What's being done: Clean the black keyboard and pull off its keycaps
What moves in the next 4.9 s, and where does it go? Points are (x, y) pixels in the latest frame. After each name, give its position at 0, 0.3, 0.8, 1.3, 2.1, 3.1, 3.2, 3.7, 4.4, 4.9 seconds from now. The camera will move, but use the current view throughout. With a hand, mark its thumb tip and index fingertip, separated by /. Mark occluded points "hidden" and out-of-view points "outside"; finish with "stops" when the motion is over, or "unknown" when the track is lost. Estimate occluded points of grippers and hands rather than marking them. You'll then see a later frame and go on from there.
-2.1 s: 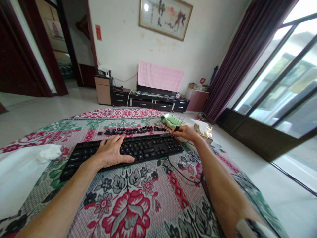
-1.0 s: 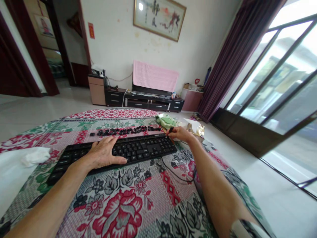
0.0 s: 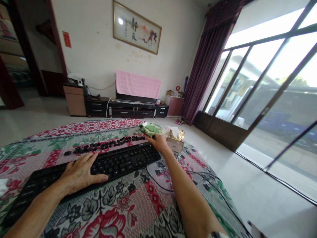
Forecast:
small black keycap puller: (154, 138) (154, 138) (160, 138) (152, 138) (148, 139) (133, 142) (130, 144) (120, 150) (119, 153) (118, 155)
left hand: (105, 173)/(97, 153) (106, 174)/(97, 152) (106, 174)/(97, 153) (106, 174)/(97, 152) (106, 175)/(98, 152) (111, 157)/(110, 151) (112, 156)/(112, 151) (111, 159)/(112, 156) (114, 160)/(113, 159) (111, 154)/(115, 155)
right hand: (148, 138)/(152, 141) (149, 138)/(152, 142) (154, 137)/(153, 142) (149, 138)/(151, 141) (143, 139)/(143, 142) (125, 145)/(126, 145) (121, 147)/(123, 146) (111, 154)/(110, 155) (126, 146)/(124, 143) (109, 158)/(108, 158)

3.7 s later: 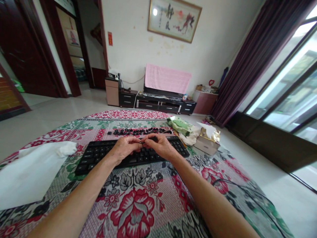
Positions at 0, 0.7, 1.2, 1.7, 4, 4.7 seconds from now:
small black keycap puller: (153, 139) (151, 141) (150, 142) hidden (185, 139) (156, 142)
left hand: (143, 145)/(143, 143) (146, 147)/(145, 145) (145, 141)/(146, 143) (131, 143)/(133, 142) (132, 149)/(132, 147) (135, 150)/(136, 143)
right hand: (145, 141)/(143, 141) (158, 135)/(156, 133) (142, 144)/(141, 143) (174, 132)/(174, 133) (180, 136)/(179, 138) (150, 144)/(151, 142)

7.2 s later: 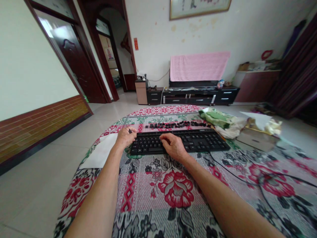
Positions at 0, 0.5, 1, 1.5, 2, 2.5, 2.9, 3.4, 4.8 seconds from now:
small black keycap puller: (131, 132) (131, 131) (131, 131) (131, 126) (132, 131) (134, 131) (138, 131) (138, 123) (139, 122)
left hand: (135, 135)/(137, 132) (133, 135)/(137, 131) (135, 132)/(137, 130) (139, 125)/(136, 134) (137, 136)/(136, 135) (137, 135)/(136, 135) (140, 136)/(138, 137) (143, 126)/(142, 127) (142, 124)/(142, 123)

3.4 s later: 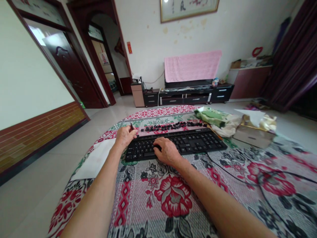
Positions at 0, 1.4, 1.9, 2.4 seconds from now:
left hand: (137, 131)/(137, 131) (137, 128)/(137, 127) (134, 126)/(134, 125) (135, 137)/(135, 137)

